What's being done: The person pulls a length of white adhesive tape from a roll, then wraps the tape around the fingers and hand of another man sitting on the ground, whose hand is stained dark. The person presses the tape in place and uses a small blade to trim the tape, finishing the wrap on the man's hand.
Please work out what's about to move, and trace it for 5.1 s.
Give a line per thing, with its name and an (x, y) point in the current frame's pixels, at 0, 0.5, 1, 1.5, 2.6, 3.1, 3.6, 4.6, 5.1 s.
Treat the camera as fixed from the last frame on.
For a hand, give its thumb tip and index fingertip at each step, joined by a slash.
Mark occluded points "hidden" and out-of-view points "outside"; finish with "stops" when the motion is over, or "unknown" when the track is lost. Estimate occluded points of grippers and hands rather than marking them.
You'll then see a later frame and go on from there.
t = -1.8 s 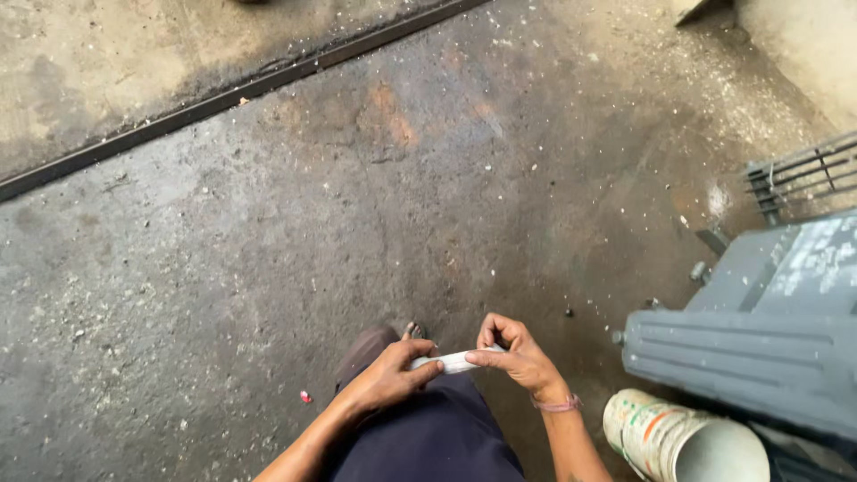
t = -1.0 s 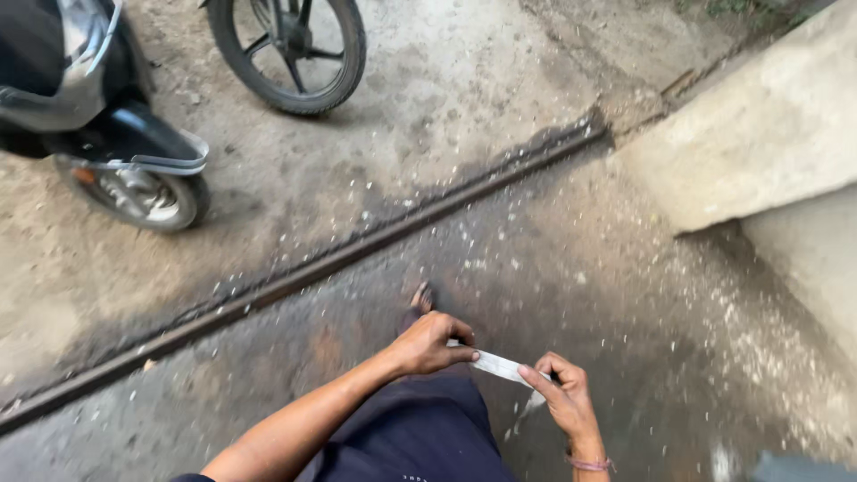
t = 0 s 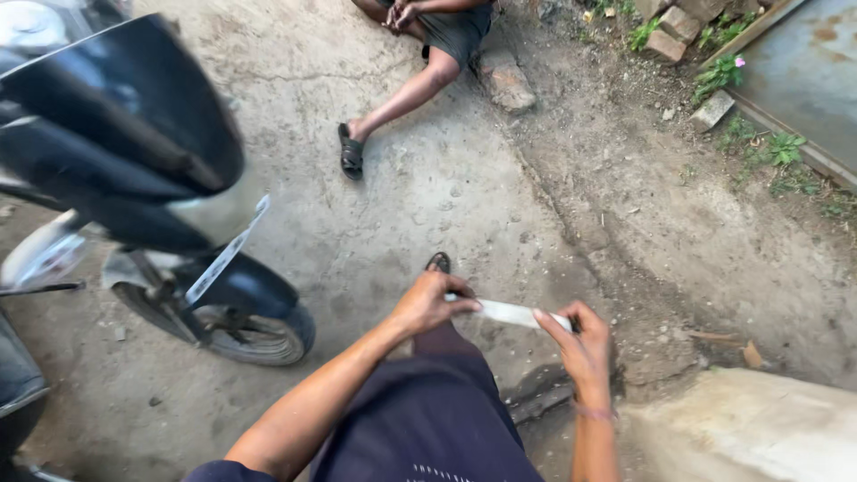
white cloth tape roll with loose strip: (505, 312) (477, 124) (493, 44) (463, 26) (463, 52) (488, 43) (526, 22) (516, 3) outside
left hand: (477, 309)/(473, 301) (457, 138)/(453, 141) (474, 46)/(469, 51) (450, 28)/(443, 30) (453, 58)/(452, 57) (483, 39)/(481, 35) (512, 11)/(509, 7) (510, 12)/(511, 5) (505, 7)/(504, 5)
right hand: (542, 316)/(558, 329) (509, 107)/(523, 105) (512, 33)/(526, 34) (466, 10)/(479, 13) (472, 39)/(483, 39) (499, 43)/(508, 44) (531, 38)/(535, 39) outside outside

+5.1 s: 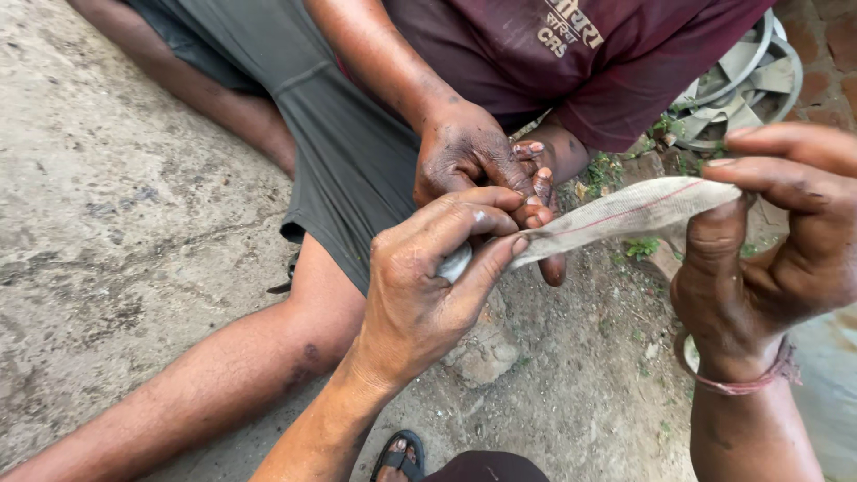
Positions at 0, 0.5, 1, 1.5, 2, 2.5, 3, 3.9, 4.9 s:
white cloth tape roll with loose strip: (596, 221) (553, 196) (555, 188) (565, 189) (560, 191) (517, 209) (522, 184) (528, 190) (494, 263)
left hand: (512, 236)/(510, 227) (502, 215)/(493, 192) (518, 190)/(514, 166) (534, 196)/(548, 167) (525, 209)/(538, 176) (522, 218)/(523, 169) (500, 186)/(493, 168) (509, 211)/(512, 187) (459, 241)/(451, 231)
right hand: (707, 208)/(727, 193) (603, 158)/(608, 149) (546, 186)/(567, 181) (541, 232)/(554, 209) (537, 252)/(542, 233) (534, 213)/(524, 229) (503, 107)/(532, 125) (512, 221)/(552, 174) (514, 256)/(525, 266)

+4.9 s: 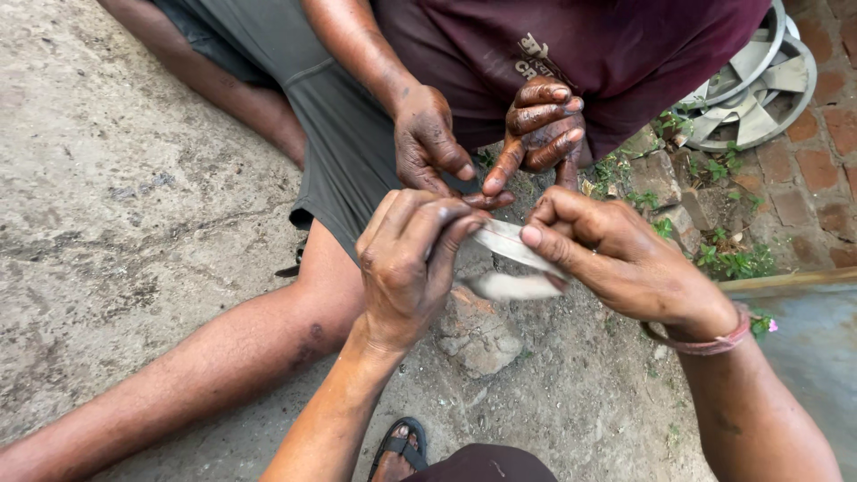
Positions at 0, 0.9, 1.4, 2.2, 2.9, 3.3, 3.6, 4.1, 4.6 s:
white cloth tape roll with loose strip: (506, 241) (517, 181) (530, 165) (585, 140) (572, 130) (607, 130) (621, 130) (660, 131) (661, 129)
left hand: (472, 218)/(465, 208) (497, 180)/(500, 161) (522, 182)/(523, 143) (560, 143)/(563, 115) (548, 145)/(539, 135) (583, 144)/(575, 101) (609, 140)/(609, 93) (649, 149)/(671, 99) (654, 148)/(653, 107)
right hand: (526, 235)/(536, 246) (550, 156)/(571, 156) (535, 144)/(556, 145) (615, 107)/(640, 107) (603, 85)/(641, 88) (623, 99)/(655, 100) (639, 109)/(654, 114) (665, 124)/(673, 114) (675, 192)/(690, 192)

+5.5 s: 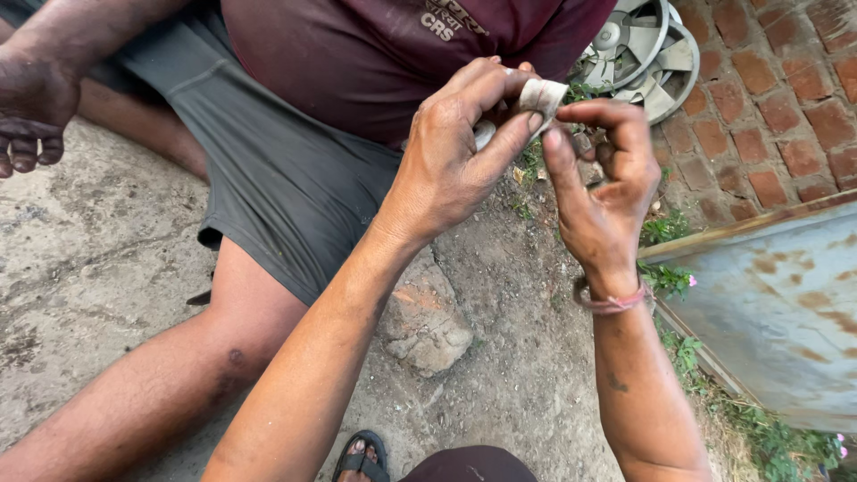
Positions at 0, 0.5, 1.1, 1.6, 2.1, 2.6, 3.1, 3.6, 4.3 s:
white cloth tape roll with loose strip: (540, 99) (531, 113) (531, 112) (534, 116) (472, 180) (453, 188) (435, 191) stops
left hand: (533, 119)/(532, 84) (525, 126)/(528, 97) (524, 129)/(525, 99) (525, 133)/(531, 98) (516, 165)/(482, 102) (499, 173)/(496, 134) (483, 175)/(486, 136) (483, 183)/(478, 142) (488, 185)/(489, 141)
right hand: (544, 135)/(574, 113) (547, 154)/(566, 141) (559, 184)/(588, 220) (520, 232)/(546, 233) (429, 112)/(467, 125) (506, 126)/(523, 134) (514, 166)/(527, 179) (578, 106)/(536, 129) (547, 198)/(581, 144)

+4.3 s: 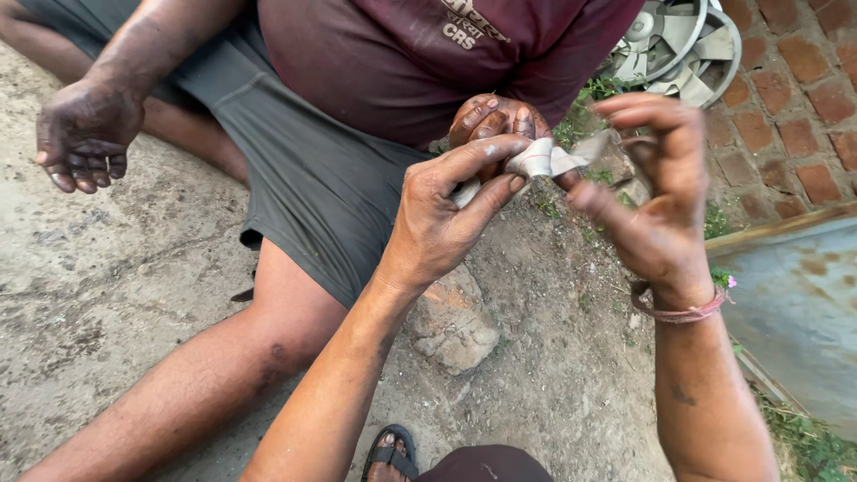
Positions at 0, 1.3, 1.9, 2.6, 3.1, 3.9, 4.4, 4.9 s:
white cloth tape roll with loose strip: (466, 194) (467, 190) (468, 191) (479, 187) (488, 194) (471, 213) (434, 245) (469, 248)
left hand: (520, 183)/(521, 140) (521, 185)/(526, 132) (514, 186)/(531, 137) (524, 181)/(521, 144) (529, 177)/(534, 145) (521, 202)/(522, 161) (477, 229)/(472, 200) (450, 254)/(461, 241)
right hand: (580, 196)/(614, 142) (565, 130)/(601, 136) (531, 158)/(546, 153) (543, 192)/(562, 181) (513, 278)/(535, 264) (523, 122)/(555, 123) (490, 255)/(493, 270) (458, 270)/(471, 270)

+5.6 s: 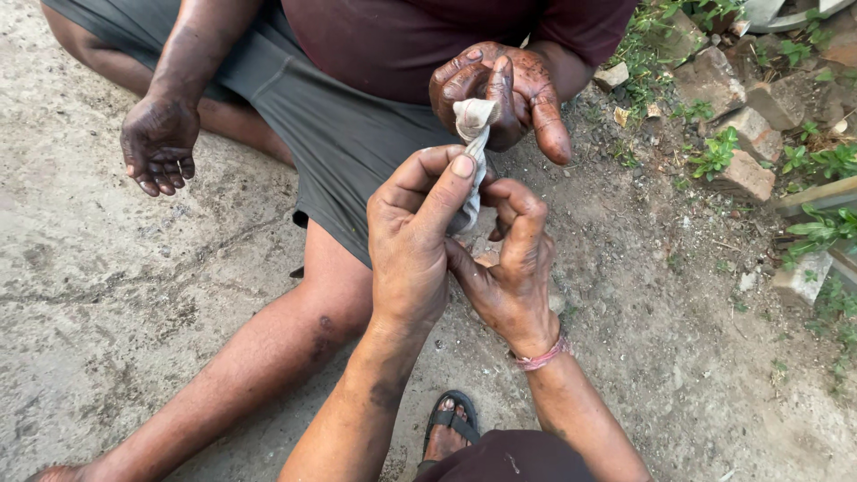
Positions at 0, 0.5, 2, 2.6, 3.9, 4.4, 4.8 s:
white cloth tape roll with loose strip: (467, 201) (462, 206) outside (598, 189) (642, 105) (490, 59) (427, 77)
left hand: (461, 164)/(473, 163) (451, 145)/(469, 145) (538, 109)/(540, 65) (544, 84)/(568, 20) (526, 123)/(559, 90) (500, 106)/(537, 133) (463, 122)/(422, 18)
right hand: (435, 237)/(497, 188) (438, 249)/(483, 187) outside (561, 191)/(620, 172) (633, 111)/(695, 112) (514, 45)/(530, 40) (419, 87)/(436, 52)

